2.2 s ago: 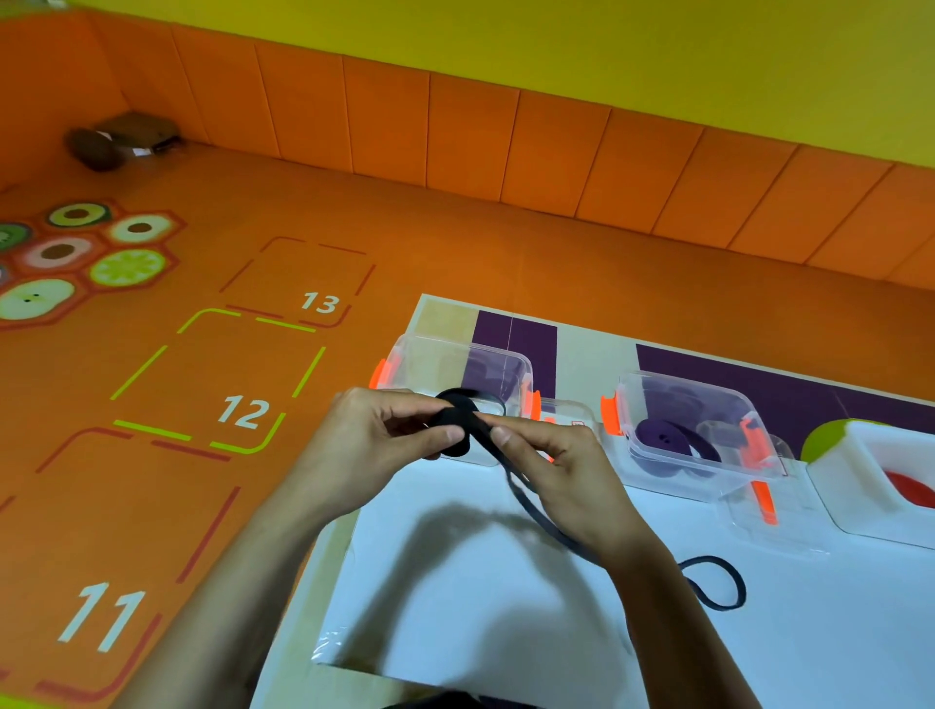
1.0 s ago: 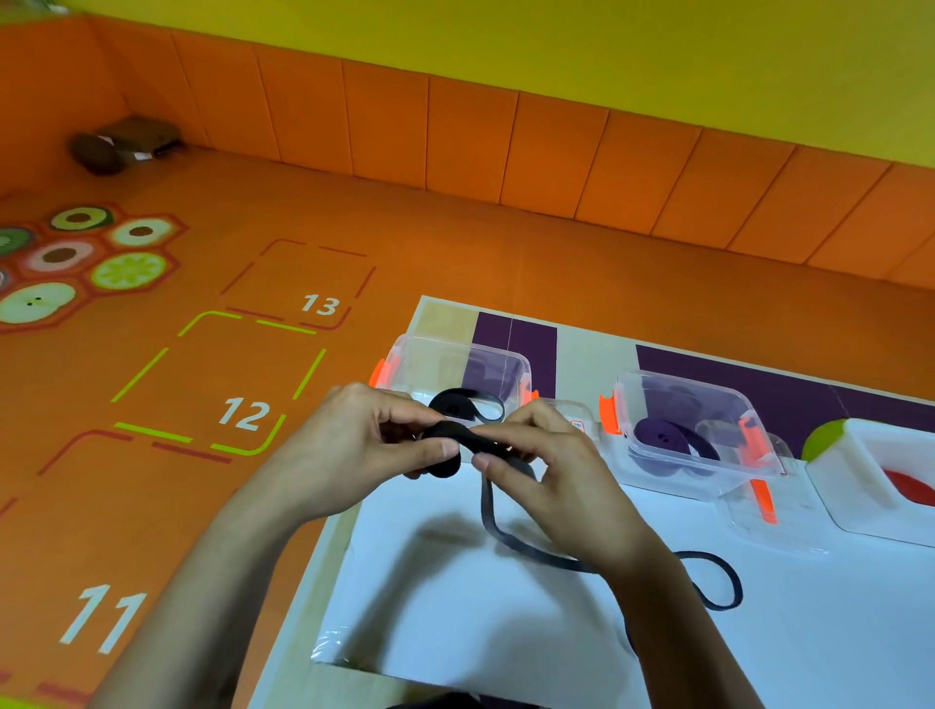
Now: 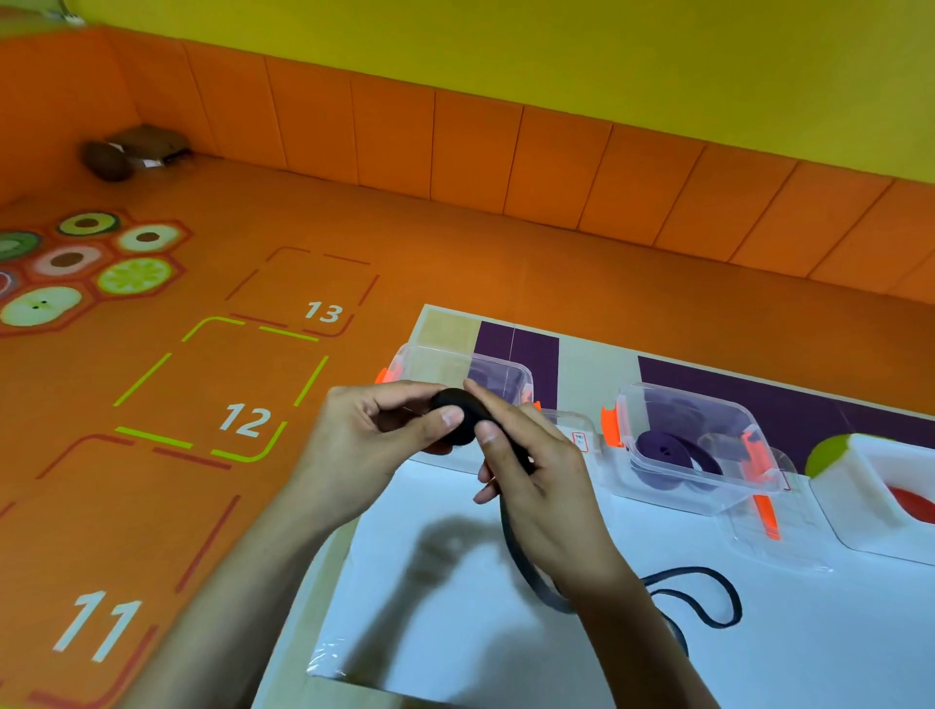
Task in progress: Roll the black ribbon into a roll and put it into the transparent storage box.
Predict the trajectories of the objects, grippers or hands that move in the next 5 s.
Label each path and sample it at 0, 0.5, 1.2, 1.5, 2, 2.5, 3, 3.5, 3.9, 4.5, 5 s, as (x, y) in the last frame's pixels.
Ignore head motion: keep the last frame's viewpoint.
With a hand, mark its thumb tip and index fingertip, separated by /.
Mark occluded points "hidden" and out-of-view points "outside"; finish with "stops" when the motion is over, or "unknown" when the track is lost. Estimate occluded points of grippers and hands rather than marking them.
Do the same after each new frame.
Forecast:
black ribbon: (460, 417) (474, 420) (479, 412) (482, 380) (490, 388) (482, 415) (497, 429) (488, 432) (499, 402) (555, 278) (519, 302)
left hand: (452, 416)/(467, 393) (465, 429)/(476, 403) (475, 429)/(478, 411) (494, 404)/(471, 387) (490, 414)/(483, 406) (472, 411)/(478, 401) (489, 429)/(491, 420) (477, 416)/(480, 412) (485, 382)/(490, 378) (543, 253)/(545, 250) (487, 284)/(496, 282)
right hand: (487, 425)/(469, 379) (495, 445)/(486, 408) (490, 426)/(485, 403) (505, 399)/(494, 380) (509, 404)/(492, 377) (510, 419)/(485, 401) (516, 429)/(500, 407) (514, 442)/(512, 436) (522, 415)/(523, 397) (648, 310)/(592, 259) (561, 316)/(541, 318)

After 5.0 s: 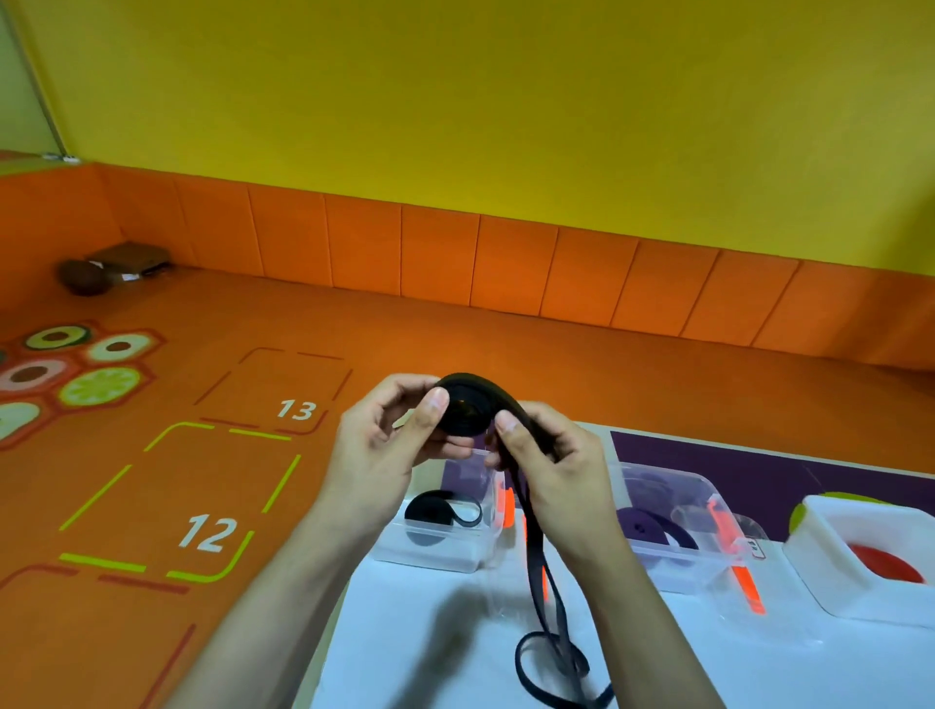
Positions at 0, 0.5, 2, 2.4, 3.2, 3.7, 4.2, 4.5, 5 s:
black ribbon: (467, 408) (455, 457) (476, 498) (473, 473) (484, 477) (477, 523) (475, 499) (464, 532) (474, 492)
left hand: (439, 395)/(448, 391) (434, 450)/(438, 444) (462, 495)/(465, 490) (455, 483)/(465, 475) (462, 485)/(463, 474) (465, 507)/(467, 504) (434, 499)/(454, 499) (461, 515)/(463, 507) (444, 486)/(455, 487)
right hand: (502, 418)/(487, 419) (473, 458)/(469, 443) (487, 496)/(477, 478) (498, 471)/(486, 460) (509, 484)/(503, 474) (493, 517)/(488, 506) (508, 499)/(496, 490) (488, 522)/(473, 512) (507, 497)/(489, 487)

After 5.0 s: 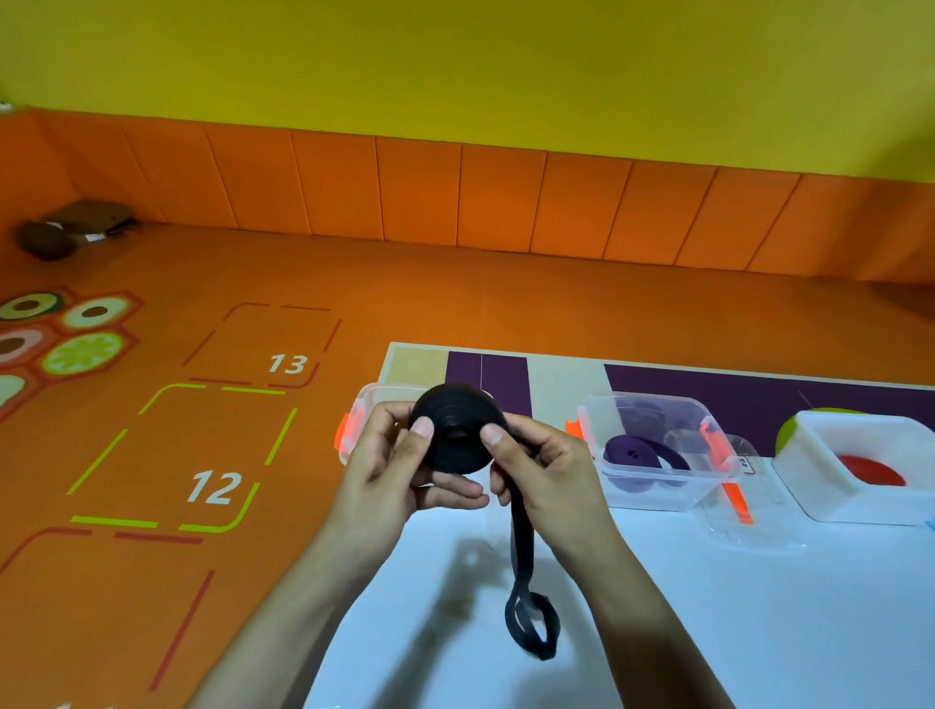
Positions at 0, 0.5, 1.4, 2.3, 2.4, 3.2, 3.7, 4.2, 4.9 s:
black ribbon: (456, 428) (457, 476) (465, 444) (470, 472) (468, 473) (471, 426) (473, 451) (459, 431) (458, 443)
left hand: (423, 424)/(435, 425) (452, 468)/(463, 457) (438, 429)/(440, 427) (472, 449)/(473, 438) (466, 452)/(464, 445) (450, 426)/(441, 422) (457, 430)/(457, 428) (434, 414)/(429, 420) (436, 410)/(431, 424)
right hand: (490, 431)/(472, 422) (474, 477)/(463, 468) (501, 457)/(498, 432) (492, 454)/(480, 442) (490, 453)/(479, 435) (510, 404)/(492, 430) (507, 424)/(497, 435) (520, 407)/(494, 421) (502, 404)/(485, 429)

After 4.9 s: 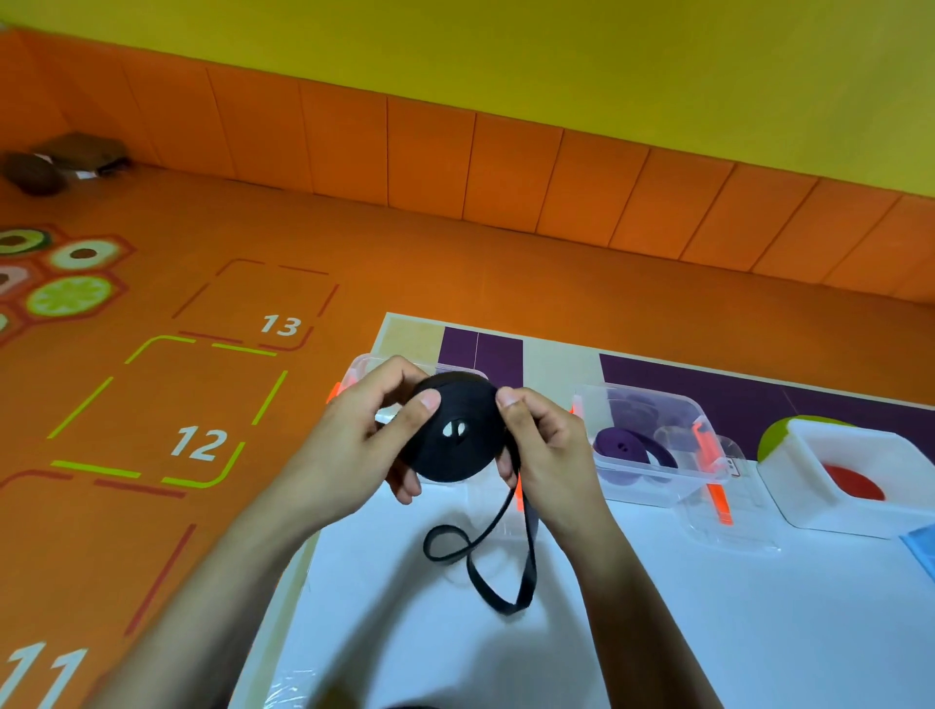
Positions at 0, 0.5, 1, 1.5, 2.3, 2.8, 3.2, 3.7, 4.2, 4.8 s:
black ribbon: (453, 427) (443, 382) (448, 448) (433, 490) (407, 456) (361, 410) (372, 422) (410, 475) (414, 475) (429, 454)
left hand: (434, 390)/(427, 404) (400, 371)/(412, 381) (422, 407)/(430, 416) (442, 432)/(434, 450) (404, 401)/(405, 420) (335, 357)/(344, 377) (357, 371)/(363, 390) (419, 422)/(418, 434) (418, 421)/(415, 434) (431, 429)/(436, 433)
right hand: (503, 390)/(483, 414) (495, 399)/(494, 435) (497, 437)/(488, 454) (494, 451)/(482, 462) (451, 529)/(447, 521) (506, 555)/(491, 553) (544, 524)/(538, 511) (458, 409)/(430, 404) (448, 451)/(439, 444) (466, 449)/(459, 444)

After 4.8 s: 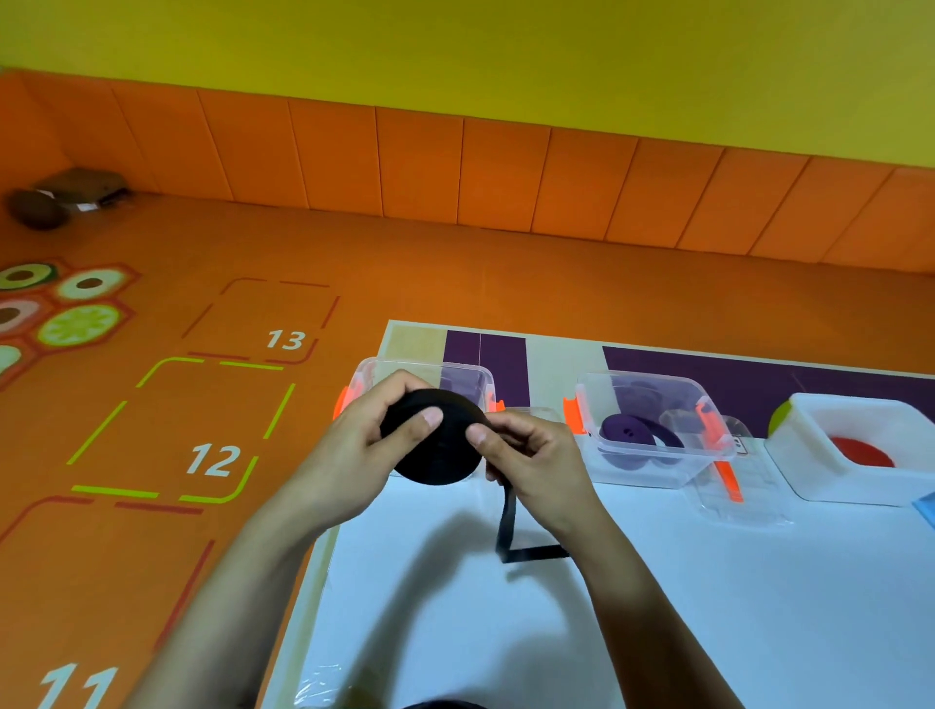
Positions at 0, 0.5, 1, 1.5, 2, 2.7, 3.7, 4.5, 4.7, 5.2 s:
black ribbon: (437, 437) (453, 434) (441, 467) (456, 447) (450, 507) (445, 506) (403, 496) (415, 500) (422, 507) (430, 510)
left hand: (437, 411)/(442, 416) (439, 404)/(443, 414) (444, 443)/(452, 441) (431, 420)/(439, 418) (454, 469)/(455, 471) (439, 470)/(435, 471) (405, 453)/(411, 465) (418, 457)/(423, 472) (427, 462)/(437, 475) (436, 464)/(442, 479)
right hand: (472, 431)/(465, 427) (494, 428)/(486, 414) (472, 453)/(468, 441) (490, 436)/(482, 440) (469, 478)/(465, 473) (478, 488)/(476, 489) (517, 510)/(496, 489) (533, 422)/(544, 433) (544, 422)/(554, 415) (540, 423)/(537, 419)

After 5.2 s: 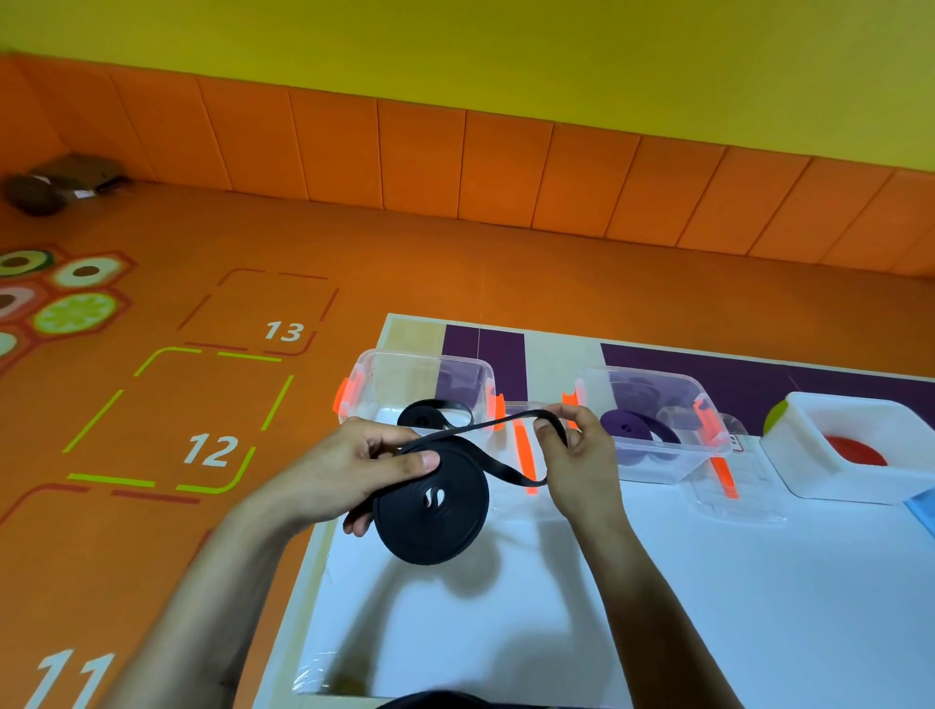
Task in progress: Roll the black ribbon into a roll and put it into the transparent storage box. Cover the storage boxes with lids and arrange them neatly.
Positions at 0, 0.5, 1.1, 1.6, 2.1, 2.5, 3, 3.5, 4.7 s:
black ribbon: (431, 500) (412, 470) (416, 435) (421, 446) (436, 452) (418, 391) (422, 412) (427, 397) (435, 414)
clear lid with orange handle: (524, 455) (524, 455) (524, 455) (524, 455) (524, 455) (524, 455) (524, 455) (524, 455) (536, 564)
left hand: (438, 454)/(444, 470) (409, 428)/(415, 447) (398, 404)/(409, 417) (400, 425)/(406, 435) (400, 456)/(400, 440) (406, 388)/(394, 381) (401, 412)/(403, 419) (426, 409)/(425, 406) (484, 602)/(494, 570)
right hand: (540, 417)/(538, 412) (538, 451)/(545, 437) (500, 449)/(486, 419) (459, 452)/(462, 435) (469, 453)/(468, 433) (443, 392)/(445, 382) (434, 407)/(435, 408) (443, 390)/(444, 377) (563, 677)/(560, 663)

